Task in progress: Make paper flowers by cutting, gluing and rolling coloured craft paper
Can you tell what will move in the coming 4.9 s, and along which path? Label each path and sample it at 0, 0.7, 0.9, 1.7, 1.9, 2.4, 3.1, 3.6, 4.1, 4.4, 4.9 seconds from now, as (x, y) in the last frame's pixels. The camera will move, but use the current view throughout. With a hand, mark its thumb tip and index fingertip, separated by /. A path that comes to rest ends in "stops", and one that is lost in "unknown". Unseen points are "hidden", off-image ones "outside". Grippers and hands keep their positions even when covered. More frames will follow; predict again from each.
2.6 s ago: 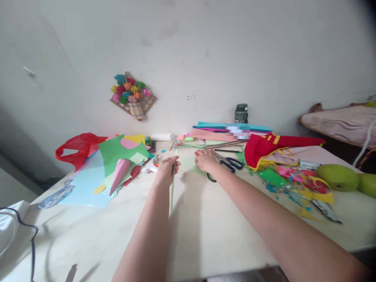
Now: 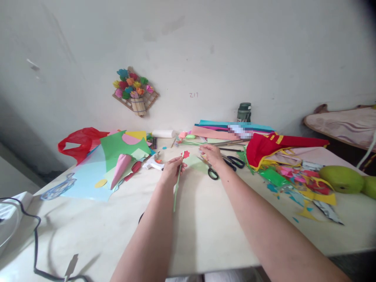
green paper stem: (177, 182) (178, 182) (178, 180) (184, 179) (185, 178) (181, 176) (179, 178) (178, 178) hidden hidden hidden
yellow paper flower: (193, 164) (193, 164) (194, 164) (197, 164) (197, 163) (192, 161) (188, 158) (188, 157) (189, 152) (182, 157) (181, 170)
red paper flower: (186, 154) (192, 149) (202, 147) (207, 146) (208, 146) (210, 146) hidden hidden hidden (207, 154) (207, 154)
left hand: (184, 158)/(184, 158) (185, 158)/(186, 158) (184, 159)/(186, 159) (194, 164)/(193, 164) (193, 165)/(193, 165) (188, 162)/(189, 161) (182, 160)/(184, 158) (182, 159)/(183, 158) (184, 154)/(184, 156) (177, 161)/(176, 164) (174, 165)/(174, 166)
right hand: (201, 148)/(199, 148) (195, 150)/(198, 155) (203, 147)/(205, 151) (197, 146)/(199, 148) (198, 145)/(200, 147) (211, 146)/(212, 149) (197, 157)/(187, 152) (192, 156)/(190, 156) (192, 153)/(192, 154) (184, 157)/(185, 158) (186, 170)/(185, 169)

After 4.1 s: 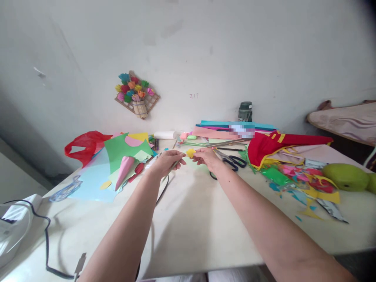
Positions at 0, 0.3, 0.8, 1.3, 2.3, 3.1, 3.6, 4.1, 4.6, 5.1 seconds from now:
green paper stem: hidden hidden hidden (166, 180) (166, 180) (143, 173) (134, 180) (163, 188) (168, 190) (168, 193)
yellow paper flower: (190, 153) (183, 158) (183, 171) stops
white hot glue gun: (152, 160) (152, 160) (152, 160) (152, 160) (152, 160) (152, 160) (141, 161) (176, 148) (185, 154) (192, 152)
left hand: (185, 155)/(185, 157) (179, 161)/(178, 165) (176, 166)/(176, 167) (182, 165)/(180, 168) (182, 162)/(180, 165) (154, 152)/(154, 153) (137, 149)/(138, 150) (175, 162)/(175, 164) (177, 164)/(176, 165) (180, 166)/(179, 167)
right hand: (193, 154)/(194, 155) (186, 158)/(186, 159) (188, 171)/(187, 169) (182, 161)/(182, 164) (181, 159)/(182, 163) (167, 161)/(169, 161) (157, 165)/(158, 158) (188, 155)/(189, 153) (187, 164)/(188, 160) (194, 158)/(195, 157)

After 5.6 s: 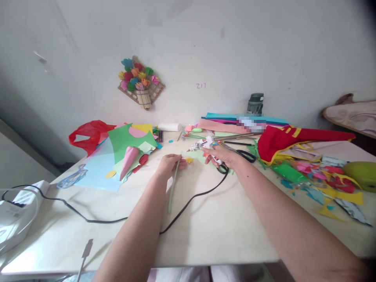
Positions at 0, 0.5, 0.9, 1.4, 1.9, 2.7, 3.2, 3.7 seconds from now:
left hand: (182, 157)/(182, 158) (184, 164)/(185, 165) (184, 165)/(185, 166) (185, 165)/(185, 165) (187, 163)/(186, 165) (187, 164)/(188, 166) (187, 164)/(188, 166) (188, 161)/(186, 163)
right hand: (202, 148)/(204, 153) (204, 150)/(209, 157) (202, 152)/(210, 159) (201, 152)/(209, 157) (201, 152)/(209, 158) (202, 152)/(209, 157) (204, 151)/(210, 157) (208, 141)/(208, 149)

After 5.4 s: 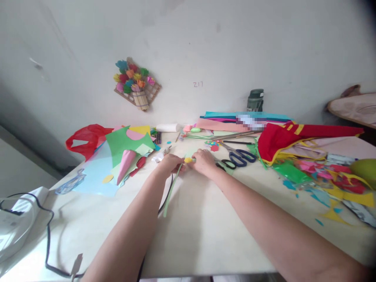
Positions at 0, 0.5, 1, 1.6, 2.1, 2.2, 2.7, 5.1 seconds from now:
green paper stem: (172, 187) (170, 185) (170, 183) (169, 183) (169, 182) (169, 182) (170, 181) (171, 173)

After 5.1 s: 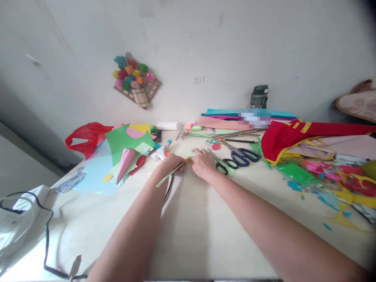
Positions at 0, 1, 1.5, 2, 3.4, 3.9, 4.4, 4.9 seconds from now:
green paper stem: (171, 172) (168, 180) (180, 168) (192, 157) hidden hidden (184, 173) (193, 161)
yellow paper flower: (189, 159) (190, 155) (197, 145) (200, 151) stops
left hand: (186, 161)/(184, 165) (188, 159)/(187, 163) (195, 151)/(194, 155) (196, 156)/(196, 157) (197, 158)/(196, 160) (197, 158)/(195, 161) (198, 156)/(196, 158) (200, 156)/(197, 158)
right hand: (194, 163)/(189, 163) (197, 153)/(193, 148) (203, 146)/(199, 145) (201, 152)/(199, 153) (200, 154)/(199, 157) (197, 154)/(200, 158) (199, 151)/(199, 154) (204, 146)/(200, 152)

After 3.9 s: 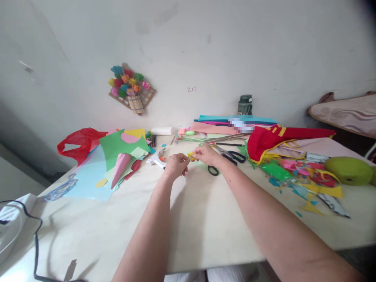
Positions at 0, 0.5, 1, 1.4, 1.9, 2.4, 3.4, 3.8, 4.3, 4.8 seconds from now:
green paper stem: hidden (179, 175) (187, 163) (176, 175) (179, 174) (179, 173) (176, 170) (175, 173) (178, 174) (165, 155)
yellow paper flower: (191, 156) (191, 155) (193, 155) (187, 146) (184, 142) (188, 144) (181, 142) (179, 142) (178, 141) (148, 133)
left hand: (190, 160)/(189, 163) (191, 159)/(189, 160) (193, 158)/(190, 161) (188, 151)/(187, 154) (187, 151)/(184, 150) (188, 151)/(188, 152) (181, 149)/(182, 148) (181, 148)/(180, 150) (180, 147)/(179, 149) (156, 138)/(158, 141)
right hand: (191, 157)/(193, 160) (192, 154)/(192, 157) (196, 149)/(192, 154) (201, 140)/(202, 144) (201, 141)/(203, 148) (193, 145)/(194, 149) (204, 137)/(207, 145) (187, 149)/(191, 153) (185, 149)/(188, 155) (171, 167)/(170, 169)

